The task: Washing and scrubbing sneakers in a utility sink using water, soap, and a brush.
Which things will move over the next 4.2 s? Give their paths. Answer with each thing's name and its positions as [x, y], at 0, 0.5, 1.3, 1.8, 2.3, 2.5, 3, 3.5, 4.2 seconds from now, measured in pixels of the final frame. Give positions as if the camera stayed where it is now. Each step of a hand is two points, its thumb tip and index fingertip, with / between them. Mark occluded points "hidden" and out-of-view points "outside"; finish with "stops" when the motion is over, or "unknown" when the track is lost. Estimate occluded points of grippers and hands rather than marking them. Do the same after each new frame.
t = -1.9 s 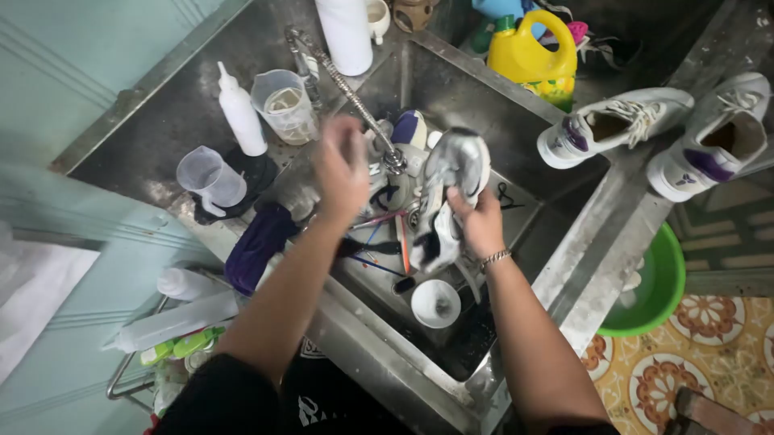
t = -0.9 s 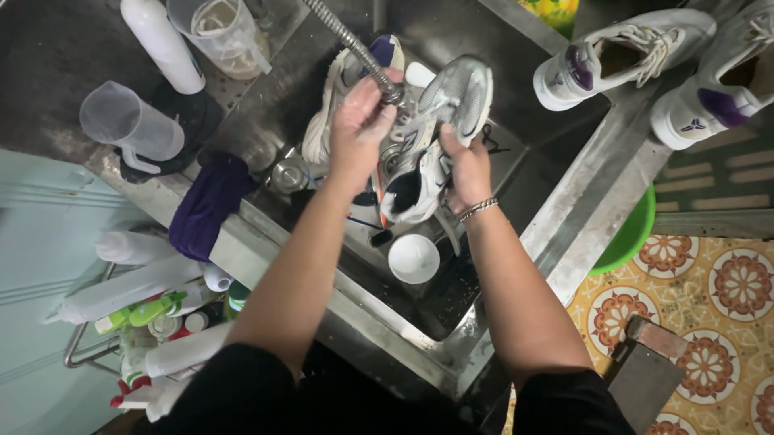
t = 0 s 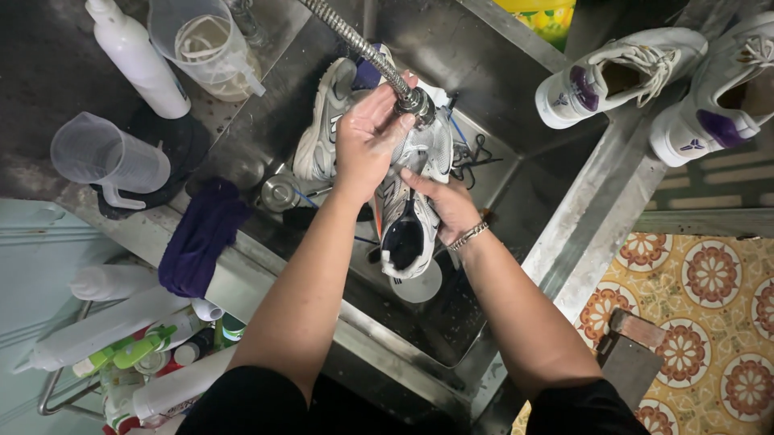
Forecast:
grey New Balance sneaker: [416, 184] [421, 162] [445, 123] [458, 115] [448, 189] [471, 115] [435, 166] [421, 184] [412, 178]
flexible metal faucet hose: [366, 51] [367, 59] [350, 49] [321, 55] [321, 55] [321, 55] [364, 54] stops
left hand: [412, 120]/[405, 78] [409, 129]/[401, 86] [392, 132]/[397, 90] [381, 162]/[384, 145] [378, 130]/[387, 138] [347, 114]/[370, 112] [444, 134]/[423, 97] [444, 160]/[422, 74] [399, 154]/[416, 67]
right hand: [406, 175]/[402, 168] [426, 159]/[422, 155] [448, 118]/[448, 112] [458, 119]/[470, 107] [449, 169]/[464, 147] [462, 137]/[484, 110] [435, 158]/[434, 144] [430, 193]/[422, 184] [412, 182]/[410, 178]

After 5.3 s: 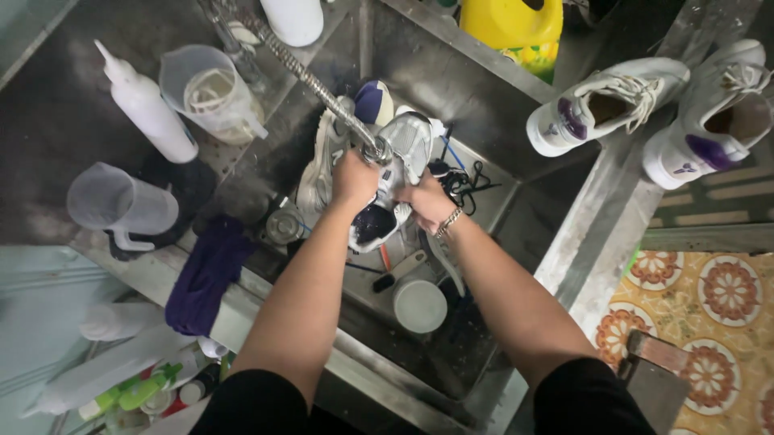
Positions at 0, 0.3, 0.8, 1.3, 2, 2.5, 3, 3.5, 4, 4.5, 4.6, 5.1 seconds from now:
grey New Balance sneaker: [393, 179] [392, 181] [388, 177] [387, 179] [451, 152] [480, 236] [455, 209] [411, 224] [396, 238] [385, 215] [399, 221] [376, 219]
white scrub brush: [449, 266] [449, 266] [449, 266] [449, 266] [449, 266] [449, 266] [449, 266] [449, 266] hidden hidden hidden [444, 389]
left hand: [374, 161]/[374, 155] [383, 177]/[387, 157] [375, 150]/[372, 142] [381, 176]/[383, 148] [405, 195]/[411, 196] [433, 202]/[454, 157] [428, 196]/[457, 218] [396, 200]/[414, 214] [352, 219]/[393, 218] [339, 219]/[385, 211] [353, 224]/[397, 218] [329, 222]/[383, 209]
right hand: [394, 191]/[405, 172] [391, 179]/[399, 167] [383, 189]/[385, 170] [382, 181]/[399, 175] [448, 160]/[474, 150] [516, 213]/[499, 190] [474, 202]/[491, 177] [463, 208]/[465, 200] [441, 227]/[446, 221] [448, 323]/[448, 319] [438, 319]/[452, 318] [478, 379]/[477, 343]

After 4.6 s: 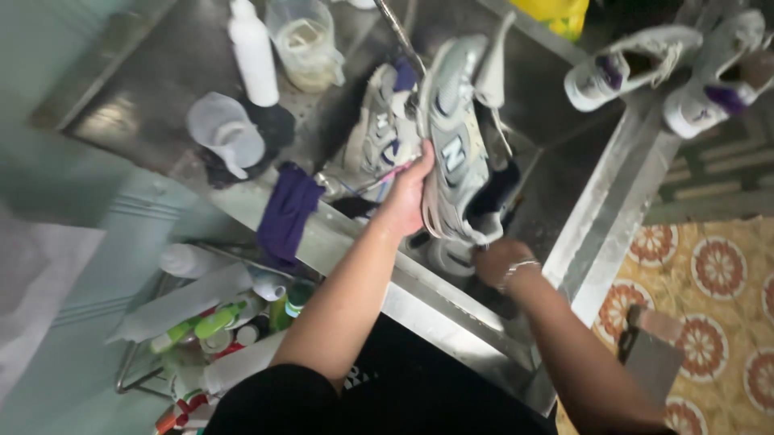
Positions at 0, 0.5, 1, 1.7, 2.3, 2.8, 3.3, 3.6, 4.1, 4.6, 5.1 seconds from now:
grey New Balance sneaker: [463, 143] [443, 142] [492, 189] [476, 181] [480, 190] [472, 178] [481, 193] [478, 191] [474, 189] [465, 173] [475, 188]
white scrub brush: hidden [508, 238] hidden hidden [495, 190] [464, 233] hidden hidden hidden [467, 216] [471, 236]
left hand: [426, 144]/[459, 144] [407, 140]/[445, 138] [464, 177]/[494, 181] [450, 167]/[479, 174] [452, 170]/[477, 173] [444, 161]/[474, 162] [457, 175]/[478, 183] [451, 173]/[469, 173] [447, 171]/[471, 172] [439, 154]/[466, 160] [450, 170]/[472, 176]
right hand: [474, 255]/[483, 259] [527, 275]/[524, 249] [520, 222]/[528, 175] [501, 210]/[516, 162] [506, 234]/[509, 211] [483, 275]/[481, 267] [477, 259]/[472, 254] [484, 240]/[479, 239] [502, 203]/[500, 184] [484, 247]/[480, 230] [486, 261]/[485, 245]

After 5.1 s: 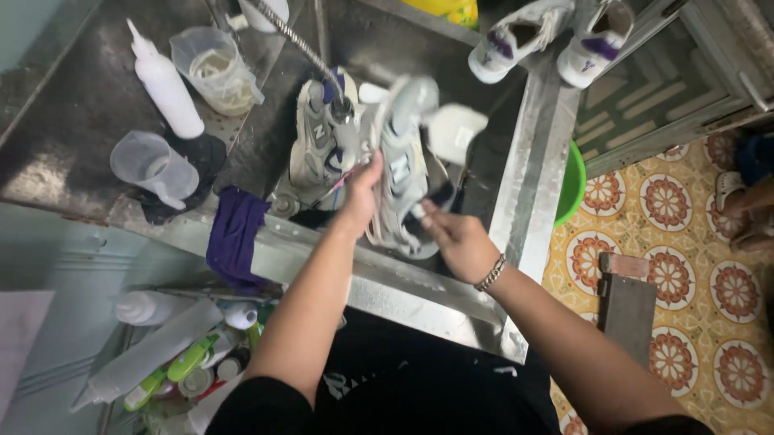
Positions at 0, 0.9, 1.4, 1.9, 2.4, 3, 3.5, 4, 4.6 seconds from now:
grey New Balance sneaker: [405, 163] [366, 134] [385, 142] [384, 156] [364, 137] [393, 148] [373, 142] [380, 152] [366, 145]
white scrub brush: [420, 211] [425, 187] [428, 173] hidden hidden hidden [398, 191] [399, 194] [388, 198]
left hand: [375, 152]/[401, 154] [329, 133]/[358, 125] [352, 139]/[382, 133] [349, 152]/[375, 145] [332, 140]/[364, 131] [355, 143]/[384, 147] [343, 135]/[378, 134] [347, 142]/[375, 143] [335, 137]/[371, 136]
right hand: [425, 223]/[422, 209] [418, 245]/[421, 245] [453, 200]/[445, 185] [405, 177]/[400, 131] [392, 190]/[388, 181] [407, 193]/[400, 194] [404, 207]/[405, 216] [405, 207]/[403, 201] [393, 216]/[386, 196]

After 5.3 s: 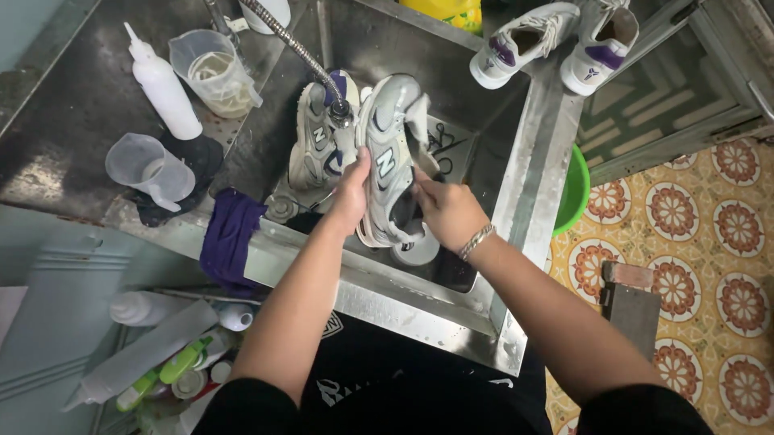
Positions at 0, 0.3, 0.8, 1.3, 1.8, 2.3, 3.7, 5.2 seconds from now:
grey New Balance sneaker: [393, 160] [390, 158] [387, 154] [383, 159] [393, 169] [396, 173] [383, 158] [359, 141]
white scrub brush: [418, 179] [411, 185] hidden hidden hidden hidden hidden [386, 186]
left hand: [361, 150]/[387, 151] [359, 146]/[387, 145] [359, 144]/[388, 148] [360, 150]/[381, 152] [367, 157]/[386, 159] [372, 159]/[396, 161] [361, 142]/[380, 149] [329, 132]/[355, 132]
right hand: [415, 190]/[412, 176] [416, 195]/[412, 171] [403, 216]/[399, 192] [403, 176]/[394, 132] [413, 144]/[410, 142] [415, 154]/[412, 151] [406, 164]/[395, 139] [399, 209]/[394, 193]

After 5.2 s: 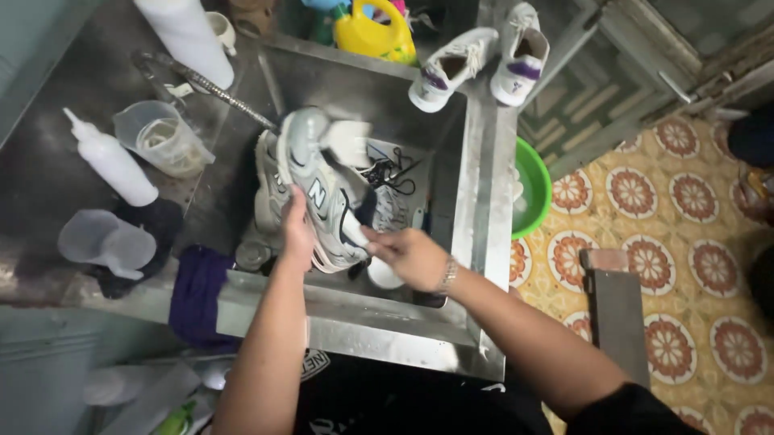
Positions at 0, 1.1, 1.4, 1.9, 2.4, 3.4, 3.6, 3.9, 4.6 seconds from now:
grey New Balance sneaker: [324, 190] [320, 180] [381, 216] [426, 236] [429, 233] [429, 237] [428, 235] [427, 231] [436, 231]
white scrub brush: [354, 230] [418, 246] [412, 258] [448, 273] [442, 283] [458, 270] [436, 292] [446, 289] [446, 295]
left hand: [292, 188]/[319, 181] [296, 194]/[321, 184] [355, 209]/[380, 209] [406, 226]/[419, 231] [410, 223]/[422, 230] [408, 227]/[421, 239] [408, 226]/[422, 239] [404, 226]/[414, 235] [416, 228]/[419, 224]
right hand: [370, 249]/[364, 234] [443, 270]/[431, 246] [438, 280]/[418, 253] [462, 289]/[451, 277] [466, 294]/[455, 274] [471, 285]/[460, 269] [464, 302]/[453, 291] [466, 311]/[454, 282] [456, 309]/[456, 314]

